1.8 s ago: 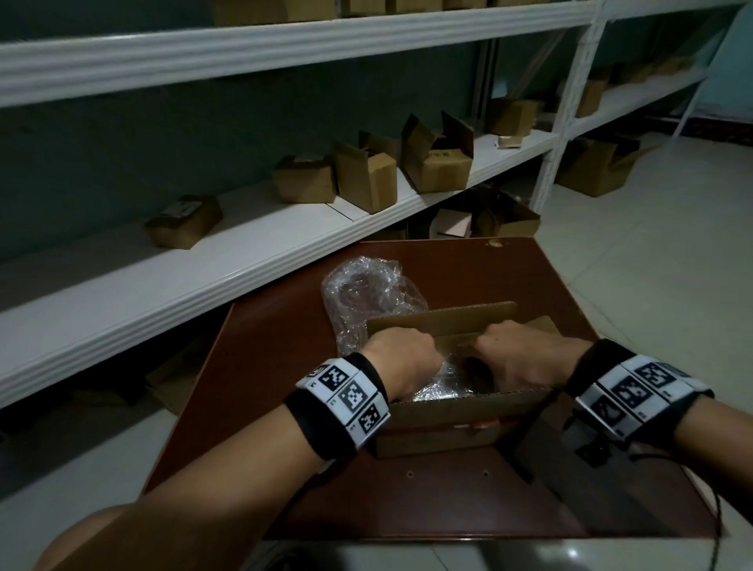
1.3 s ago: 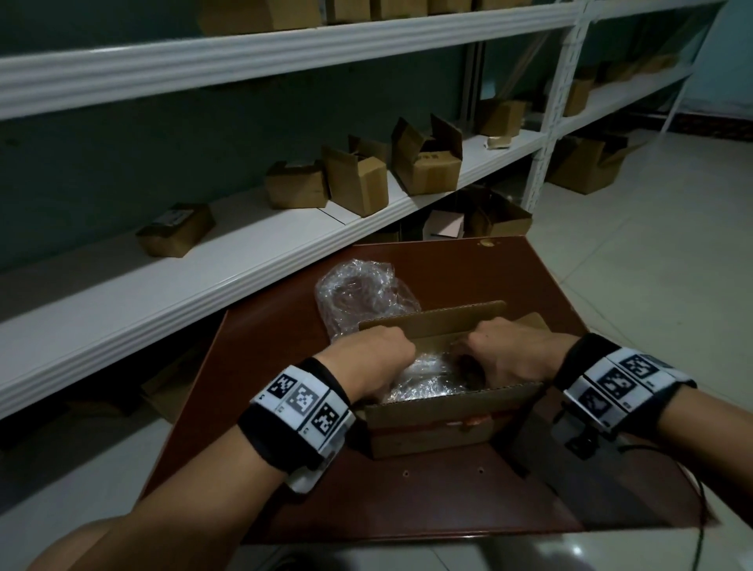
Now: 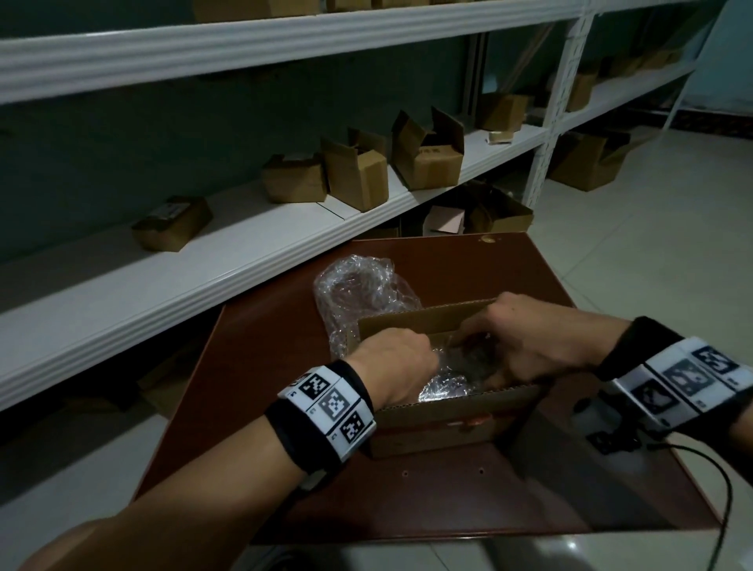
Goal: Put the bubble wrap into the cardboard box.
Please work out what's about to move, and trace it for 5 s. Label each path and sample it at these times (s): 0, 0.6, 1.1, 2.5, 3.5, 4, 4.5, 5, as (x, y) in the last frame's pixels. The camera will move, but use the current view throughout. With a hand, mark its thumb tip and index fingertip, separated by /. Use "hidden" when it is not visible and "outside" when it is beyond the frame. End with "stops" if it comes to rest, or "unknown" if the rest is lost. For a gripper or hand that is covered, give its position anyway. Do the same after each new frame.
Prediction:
clear bubble wrap: (451, 377) (445, 376) (435, 373) (433, 378) stops
left hand: (418, 373)/(412, 375) (413, 369)/(406, 380) (407, 385)/(409, 372) (386, 373)/(398, 370) (404, 366)/(414, 360) (403, 369)/(415, 360) (397, 368)/(421, 364) (399, 363)/(424, 356)
right hand: (481, 386)/(449, 349) (483, 385)/(491, 386) (473, 373)/(468, 370) (479, 365)/(479, 377) (461, 382)/(434, 363) (460, 383)/(434, 364) (464, 375)/(435, 365) (480, 361)/(440, 361)

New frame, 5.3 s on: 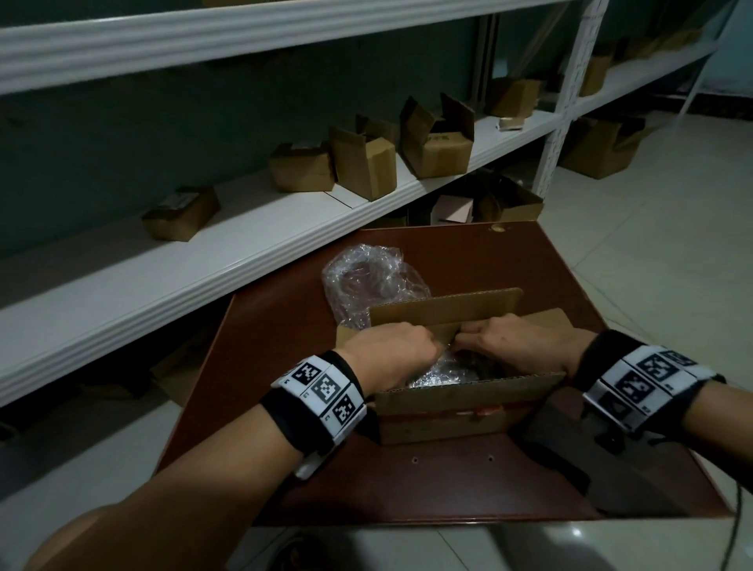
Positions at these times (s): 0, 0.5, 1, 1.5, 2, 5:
clear bubble wrap: (447, 372) (441, 368) (426, 359) (422, 364) (418, 362) hidden
clear bubble wrap: (371, 283) (371, 283) (371, 283) (378, 280) (373, 281) (541, 325)
left hand: (405, 357)/(423, 357) (399, 352)/(413, 355) (422, 322)/(432, 306) (348, 292)/(350, 279) (331, 329)/(342, 295) (447, 332)/(448, 312)
right hand: (475, 352)/(451, 351) (473, 365)/(447, 351) (475, 357)/(458, 344) (463, 362)/(451, 345) (453, 355)/(450, 348) unknown

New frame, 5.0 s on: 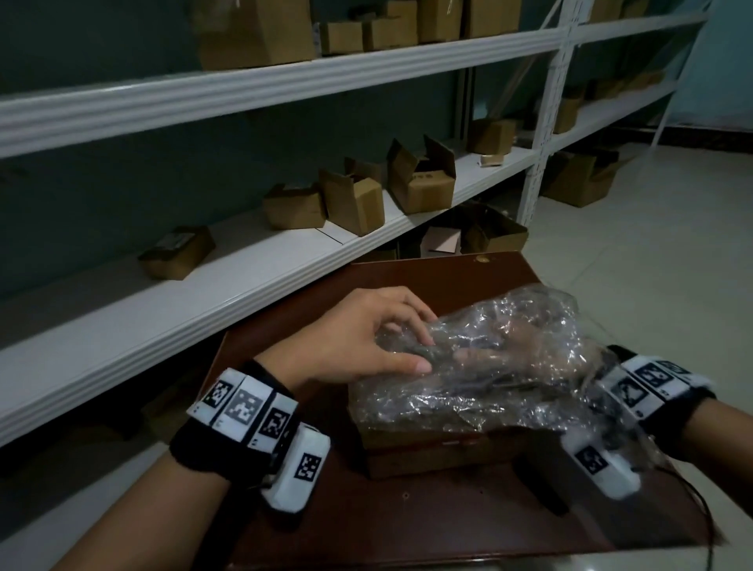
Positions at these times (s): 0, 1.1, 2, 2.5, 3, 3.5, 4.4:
clear bubble wrap: (494, 365) (484, 370) (489, 368) (486, 359) (476, 355) (467, 378) (462, 385)
left hand: (428, 366)/(430, 346) (413, 409)/(419, 382) (451, 390)/(441, 356) (456, 406)/(431, 392) (446, 405)/(430, 397) (451, 403)/(436, 388) (443, 404)/(425, 395)

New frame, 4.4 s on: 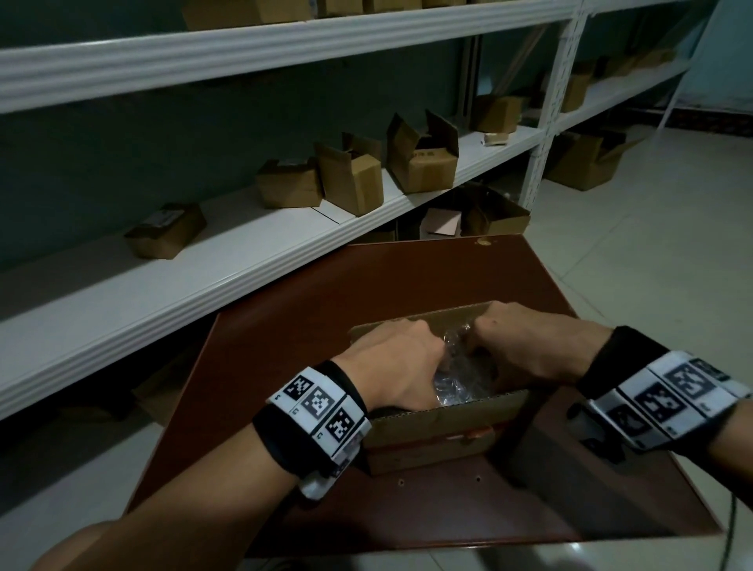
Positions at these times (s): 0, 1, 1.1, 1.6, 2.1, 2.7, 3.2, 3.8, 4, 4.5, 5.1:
clear bubble wrap: (461, 372) (442, 391) (439, 390) (429, 382) (450, 384) (436, 391) (422, 387) (440, 393) (438, 398) (434, 392) (446, 390)
left hand: (442, 391)/(422, 382) (438, 419)/(454, 367) (438, 420)/(458, 363) (405, 412)/(398, 366) (413, 399)/(408, 388) (401, 383)/(413, 378) (397, 383)/(392, 365) (392, 405)/(387, 401) (388, 405)/(395, 390) (391, 387)/(399, 380) (410, 386)/(404, 386)
right hand: (477, 379)/(465, 364) (466, 381)/(462, 375) (463, 378)/(463, 375) (474, 373)/(470, 383) (476, 395)/(469, 382) (460, 383)/(436, 364) (464, 377)/(447, 372) (472, 386)/(447, 371) (468, 414)/(439, 369) (463, 399)/(436, 368) (463, 399)/(438, 363)

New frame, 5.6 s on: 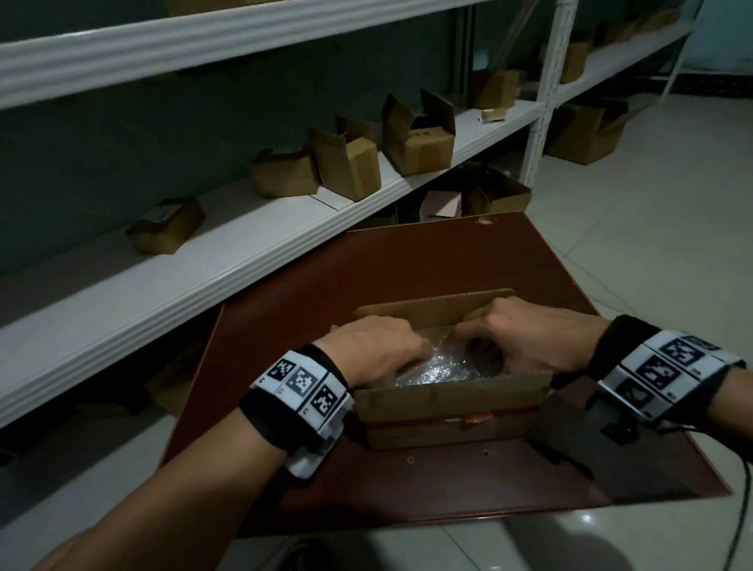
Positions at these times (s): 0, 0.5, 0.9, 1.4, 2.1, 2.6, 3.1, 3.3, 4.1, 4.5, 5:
clear bubble wrap: (440, 366) (442, 367) (443, 364) (432, 377) (423, 369) (425, 369) (442, 371) (444, 373) (456, 365) stops
left hand: (399, 358)/(403, 366) (409, 353)/(406, 362) (407, 368)/(409, 367) (403, 367)/(407, 366) (383, 380)/(393, 355) (392, 379)/(399, 373) (411, 364)/(420, 357) (423, 373)/(424, 360) (421, 370)/(429, 351) (420, 374)/(425, 353) (422, 375)/(447, 338)
right hand: (469, 373)/(442, 347) (469, 379)/(439, 349) (458, 377)/(442, 337) (457, 385)/(430, 359) (452, 386)/(428, 354) (450, 390)/(428, 354) (445, 401)/(421, 353) (449, 403)/(421, 353) (486, 345)/(476, 342) (470, 364)/(479, 369) (485, 354)/(485, 366)

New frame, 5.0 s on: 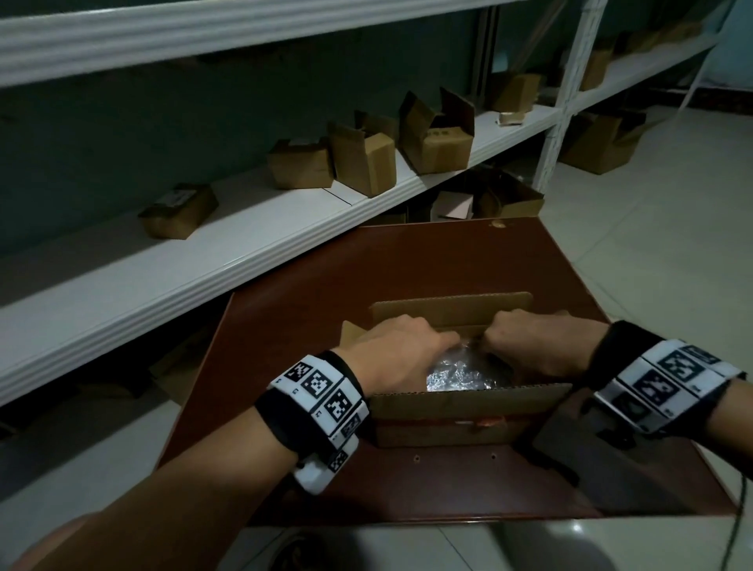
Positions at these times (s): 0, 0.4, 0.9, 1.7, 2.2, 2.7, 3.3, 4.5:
left hand: (432, 375)/(460, 339) (433, 377)/(445, 354) (436, 384)/(440, 357) (446, 394)/(451, 348) (450, 392)/(456, 344) (448, 390)/(456, 344) (446, 394)/(455, 350) (446, 389)/(452, 352)
right hand: (498, 357)/(498, 369) (494, 368)/(471, 354) (467, 377)/(453, 357) (486, 360)/(488, 363) (505, 373)/(490, 370) (509, 370)/(482, 366) (494, 373)/(468, 362) (471, 382)/(473, 374)

